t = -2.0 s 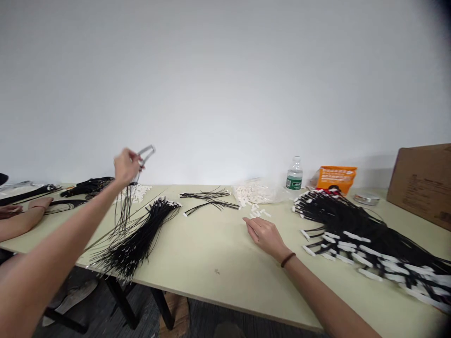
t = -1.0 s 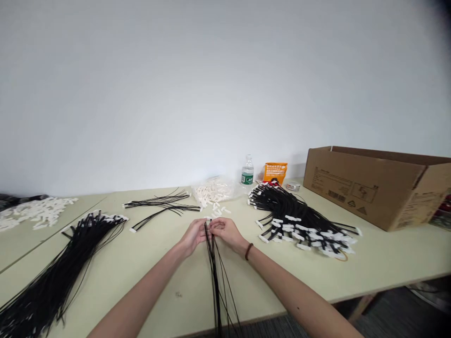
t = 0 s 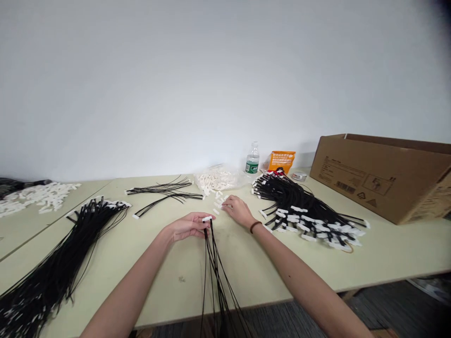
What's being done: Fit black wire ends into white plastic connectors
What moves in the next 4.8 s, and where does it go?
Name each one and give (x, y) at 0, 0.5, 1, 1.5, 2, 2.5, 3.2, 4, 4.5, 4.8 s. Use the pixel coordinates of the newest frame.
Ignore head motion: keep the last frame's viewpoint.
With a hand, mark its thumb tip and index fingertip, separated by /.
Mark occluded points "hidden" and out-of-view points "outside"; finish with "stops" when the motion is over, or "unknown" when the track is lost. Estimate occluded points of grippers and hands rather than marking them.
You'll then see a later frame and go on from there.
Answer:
small bundle of black wires: (215, 266) (216, 273) (219, 266) (220, 267) (220, 265) stops
white plastic connector: (219, 207) (215, 208) (211, 213) (210, 210) (207, 209) (206, 209) (210, 209) (207, 205) stops
left hand: (210, 226)/(215, 219) (212, 218)/(216, 222) (208, 213)/(209, 218) (209, 214)/(208, 218) (207, 212)/(207, 215) (207, 210)/(208, 212) (211, 213)/(212, 217) (207, 210)/(209, 213) stops
right hand: (223, 208)/(222, 207) (217, 209)/(214, 208) (213, 210)/(214, 211) (213, 208)/(213, 207) (211, 217)/(208, 218) (216, 204)/(213, 207) (211, 210)/(210, 205) unknown

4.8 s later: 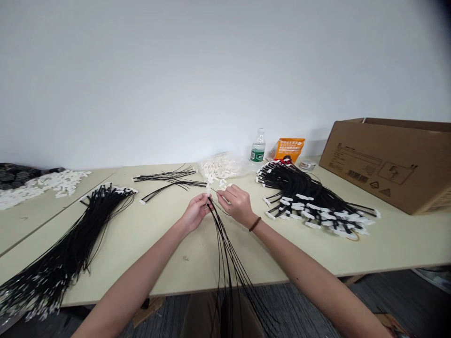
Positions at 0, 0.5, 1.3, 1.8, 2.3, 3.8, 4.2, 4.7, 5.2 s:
right hand: (219, 195)/(218, 197) (219, 194)/(219, 198) (217, 195)/(218, 202) (217, 194)/(215, 199) (214, 205)/(209, 200) (215, 202)/(211, 204) (214, 199)/(210, 199) (259, 163)/(260, 164) (227, 184)/(225, 187)

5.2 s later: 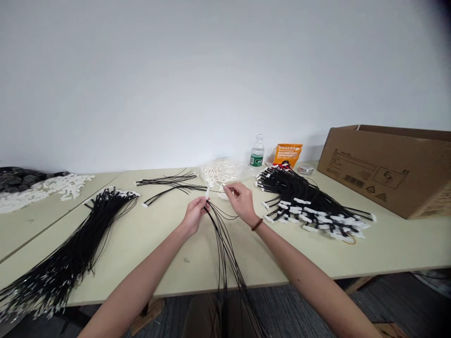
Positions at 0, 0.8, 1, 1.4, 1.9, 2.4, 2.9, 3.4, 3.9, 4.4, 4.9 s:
right hand: (226, 187)/(225, 191) (220, 197)/(220, 204) (221, 197)/(220, 204) (220, 197)/(220, 204) (220, 197)/(220, 203) (220, 197)/(220, 202) (220, 196)/(220, 202) (219, 197)/(219, 202) (220, 197)/(220, 204) (219, 196)/(218, 201) (216, 205)/(212, 204)

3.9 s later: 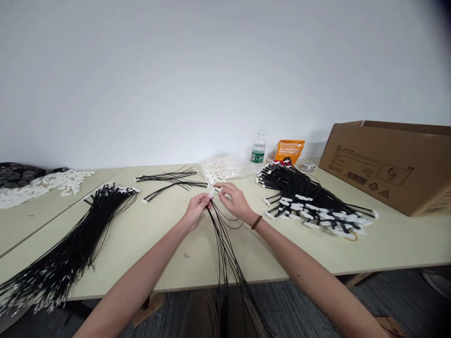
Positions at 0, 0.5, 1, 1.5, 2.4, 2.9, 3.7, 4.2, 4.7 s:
white plastic connector: (212, 192) (211, 191) (206, 188) (209, 189) (211, 191) (203, 187) stops
left hand: (212, 195)/(214, 199) (212, 194)/(213, 199) (207, 192)/(207, 195) (209, 195)/(211, 197) (212, 195)/(212, 199) (205, 190)/(206, 193) stops
right hand: (220, 193)/(221, 200) (220, 192)/(219, 197) (216, 201)/(212, 200) (218, 203)/(211, 203) (215, 203)/(210, 203) (239, 173)/(237, 174) (221, 192)/(220, 194) stops

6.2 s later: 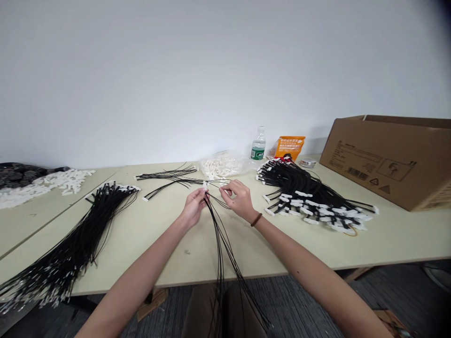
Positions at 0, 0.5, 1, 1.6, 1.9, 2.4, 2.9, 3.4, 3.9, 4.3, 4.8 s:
white plastic connector: (206, 186) (208, 187) (214, 191) (214, 192) (209, 188) (210, 186) (210, 187) (206, 185) (208, 187) (205, 186) (204, 185)
left hand: (207, 190)/(208, 191) (209, 190)/(210, 193) (215, 194)/(216, 199) (214, 194)/(215, 198) (209, 191)/(210, 194) (210, 193)/(212, 194) (211, 193)/(212, 194) (208, 190)/(209, 192) (210, 191)/(211, 195) (207, 189)/(208, 192) (206, 189)/(207, 191)
right hand: (222, 190)/(222, 194) (222, 189)/(220, 191) (221, 192)/(219, 193) (220, 191)/(220, 193) (215, 200)/(210, 200) (214, 201)/(212, 202) (214, 200)/(211, 200) (227, 180)/(225, 179) (244, 168)/(242, 168) (222, 186)/(227, 194) (223, 186)/(228, 194)

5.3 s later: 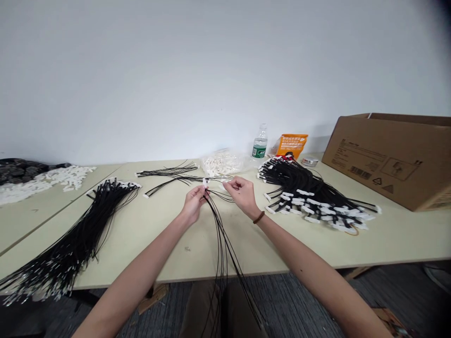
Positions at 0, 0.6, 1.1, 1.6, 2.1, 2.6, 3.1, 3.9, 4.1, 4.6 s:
white plastic connector: (205, 183) (206, 184) (210, 185) (210, 184) (210, 185) (211, 186) (213, 189) (214, 189) (210, 186) (208, 185)
left hand: (207, 186)/(208, 189) (207, 186)/(209, 189) (212, 189)/(214, 192) (212, 189)/(213, 192) (212, 189)/(214, 192) (213, 190)/(214, 193) (214, 191)/(216, 195) (215, 192)/(216, 196) (210, 189)/(212, 192) (209, 189)/(210, 190)
right hand: (225, 183)/(229, 191) (224, 184)/(222, 187) (221, 187)/(222, 191) (222, 186)/(223, 192) (221, 187)/(223, 193) (222, 187)/(223, 192) (222, 187)/(224, 191) (221, 188)/(223, 191) (219, 192)/(214, 190) (215, 199)/(211, 198)

